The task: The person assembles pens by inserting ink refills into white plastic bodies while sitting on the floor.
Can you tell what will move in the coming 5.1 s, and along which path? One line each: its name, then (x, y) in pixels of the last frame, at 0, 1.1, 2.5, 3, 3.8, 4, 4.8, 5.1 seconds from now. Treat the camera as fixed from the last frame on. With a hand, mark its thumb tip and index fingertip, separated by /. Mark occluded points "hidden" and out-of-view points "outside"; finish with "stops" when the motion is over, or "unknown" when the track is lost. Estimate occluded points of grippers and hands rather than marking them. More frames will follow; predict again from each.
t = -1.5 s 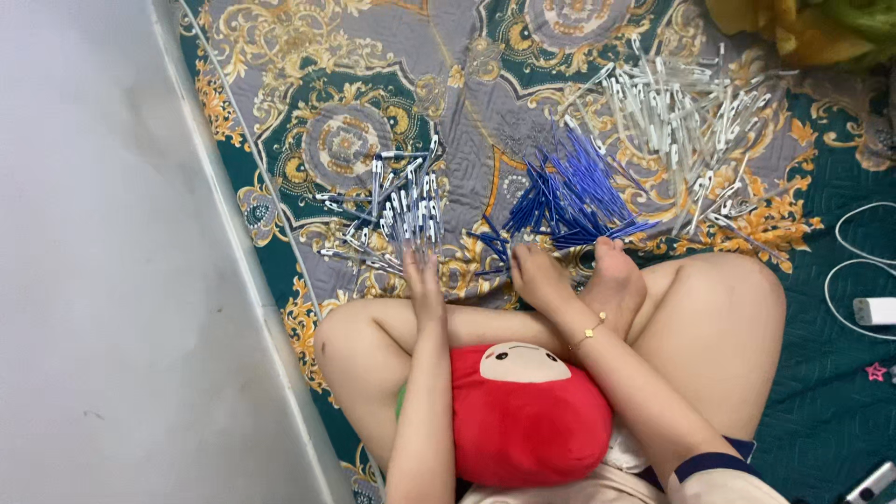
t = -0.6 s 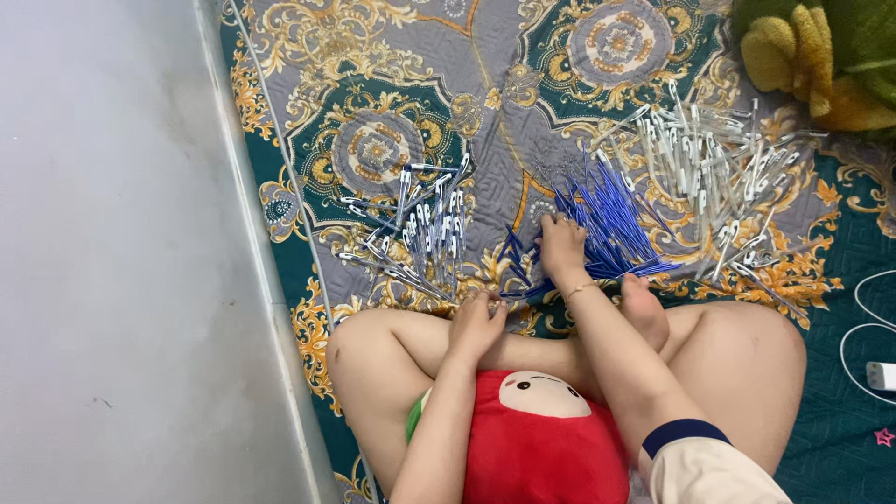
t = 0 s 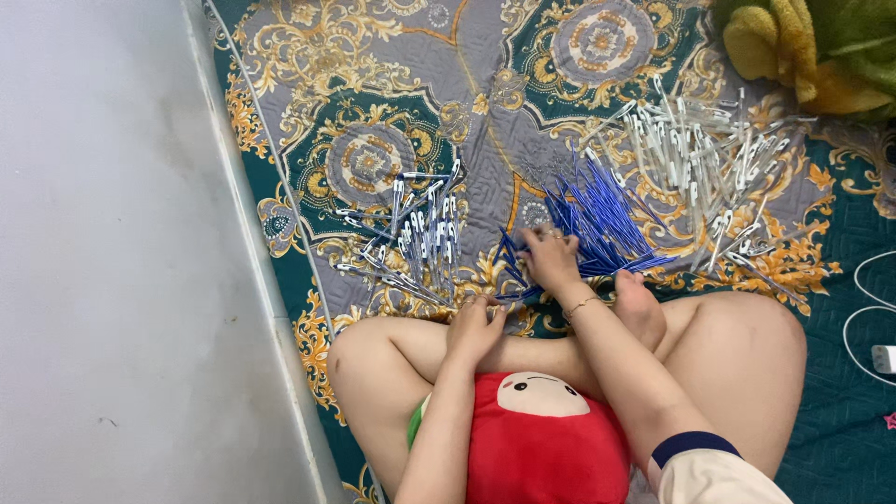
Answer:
clear pen body with white clip: hidden hidden hidden (506, 270) (513, 298) (521, 310) (446, 305) (454, 306)
left hand: (504, 308)/(497, 306) (498, 298)/(495, 312) (507, 315)/(500, 314) (489, 293)/(495, 275) (514, 304)/(526, 312) (527, 311)/(532, 327) (437, 287)/(456, 282) (439, 286)/(463, 284)
right hand: (520, 253)/(518, 230) (614, 220)/(623, 210) (684, 238)/(700, 250) (518, 301)/(528, 306) (562, 263)/(540, 268) (561, 265)/(538, 269) (529, 259)/(530, 259) (510, 285)/(519, 276)

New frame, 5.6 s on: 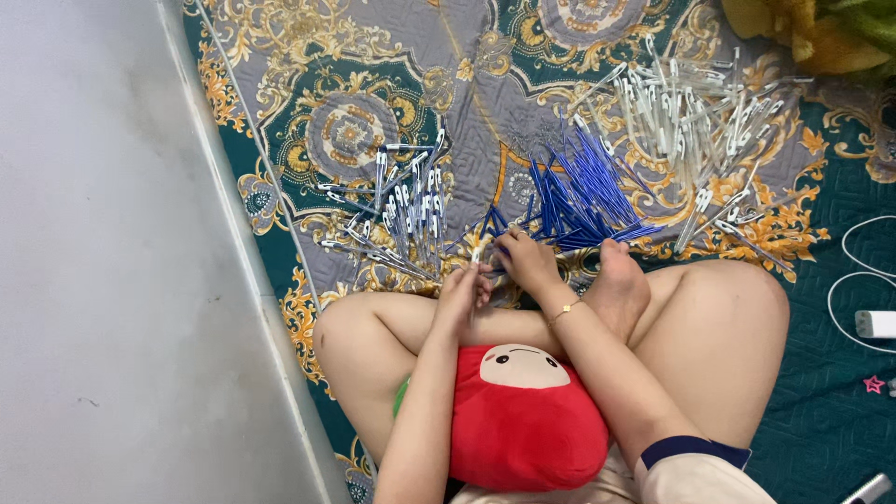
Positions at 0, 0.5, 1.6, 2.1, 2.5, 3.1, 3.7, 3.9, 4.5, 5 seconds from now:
clear pen body with white clip: (475, 263) (482, 267) (487, 270) (489, 271) (469, 258) (457, 258) (477, 265) (479, 266) (477, 266) (484, 283)
left hand: (475, 259)/(490, 264) (488, 275)/(492, 269) (488, 277)/(492, 270) (491, 276)/(494, 270) (473, 265)/(479, 255) (461, 265)/(467, 244) (481, 270)/(492, 252) (484, 271)/(494, 251) (482, 269)/(493, 250) (484, 268)/(501, 263)
right hand: (494, 252)/(497, 245) (495, 249)/(491, 244) (499, 239)/(490, 240) (491, 249)/(484, 251) (501, 229)/(487, 222) (465, 231)/(469, 230) (494, 218)/(495, 219) (488, 222)/(492, 226) (496, 226)/(484, 222) (493, 241)/(484, 241)

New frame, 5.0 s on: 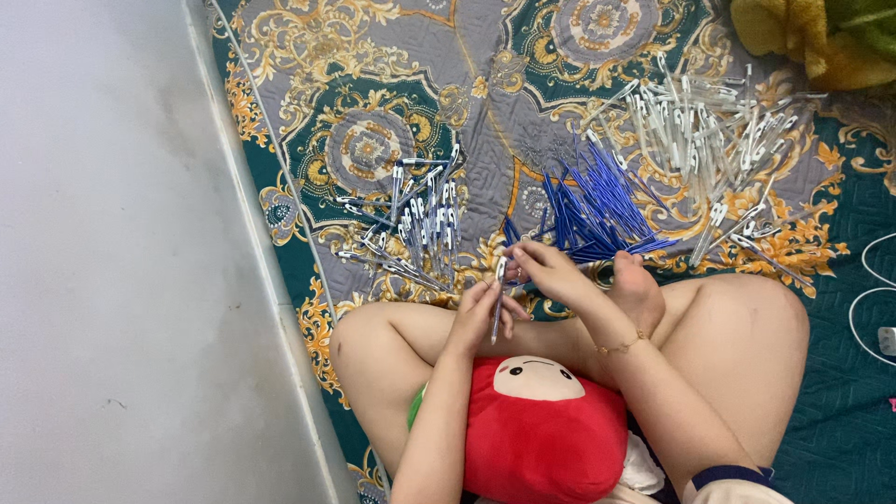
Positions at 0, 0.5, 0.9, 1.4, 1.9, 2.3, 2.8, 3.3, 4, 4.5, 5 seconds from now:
blue ink refill: hidden hidden hidden (528, 250) (536, 264) (533, 265) (528, 267) (524, 268) (525, 265) hidden hidden
left hand: (499, 281)/(515, 275) (508, 287)/(517, 272) (506, 288)/(516, 261) (508, 290)/(514, 263) (510, 295)/(522, 268) stops
right hand: (508, 254)/(499, 253) (516, 258)/(507, 258) (518, 262)/(514, 255) (524, 246)/(523, 241) (551, 241)/(543, 229) (543, 243)/(537, 230) (535, 245)/(529, 233) (517, 255)/(514, 240) (510, 259)/(510, 245) (515, 254)/(502, 250) (513, 262)/(500, 252)

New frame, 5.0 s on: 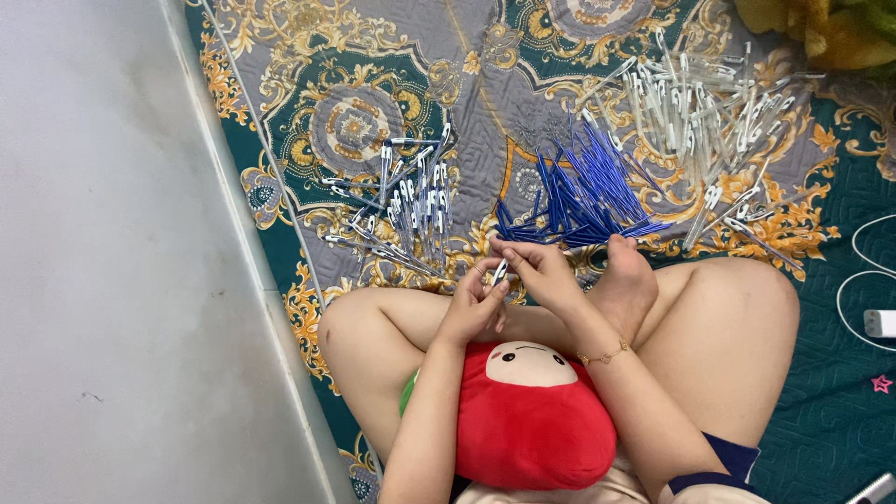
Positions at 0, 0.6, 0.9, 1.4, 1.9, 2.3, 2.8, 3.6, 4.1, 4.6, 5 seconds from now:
clear pen body with white clip: (497, 277) (498, 271) (413, 237) hidden hidden hidden hidden hidden hidden hidden hidden
left hand: (506, 284)/(506, 262) (495, 270)/(489, 248) (448, 249)/(401, 233) (503, 284)/(499, 281) (501, 291)/(494, 291) stops
right hand: (505, 247)/(492, 237) (506, 264)/(500, 268) (518, 264)/(517, 264) (500, 222)/(491, 213) (500, 201)/(506, 186) (502, 183)/(504, 181) (552, 159)/(551, 158) (618, 204)/(625, 198) (614, 200)/(618, 192) (605, 206)/(613, 200) (607, 203)/(613, 198)

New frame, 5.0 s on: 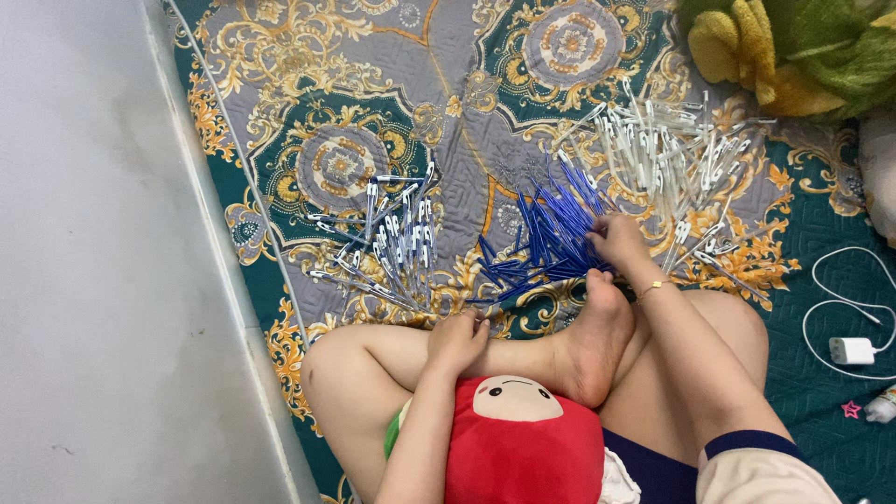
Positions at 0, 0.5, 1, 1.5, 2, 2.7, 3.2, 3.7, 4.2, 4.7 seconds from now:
clear pen body with white clip: hidden hidden hidden (666, 262) (457, 300) (490, 302) stops
blue ink refill: hidden (657, 210) (655, 212) (653, 215) (464, 344) (506, 282) (504, 281) (507, 279) (505, 283) (517, 273)
left hand: (485, 325)/(480, 321) (484, 325)/(478, 323) (484, 325)/(478, 322) (484, 319)/(480, 318) (450, 291)/(469, 282) (490, 309)/(494, 301) stops
right hand: (585, 236)/(591, 231) (647, 214)/(656, 209) (623, 234)/(634, 231) (638, 215)/(649, 214) (462, 353)/(462, 344) (498, 284)/(497, 278) (495, 285)/(496, 280) (497, 282)/(499, 278) (496, 288)/(497, 282) (517, 279)/(515, 268)

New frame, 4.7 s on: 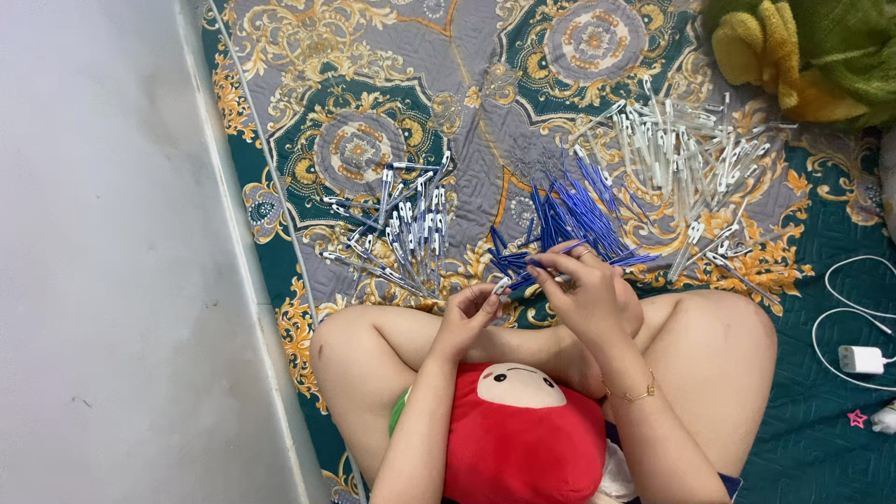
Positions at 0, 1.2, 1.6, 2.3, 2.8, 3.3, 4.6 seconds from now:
right hand: (533, 266)/(531, 255) (524, 274)/(524, 265) (549, 255)/(542, 262) (549, 262)/(540, 265) stops

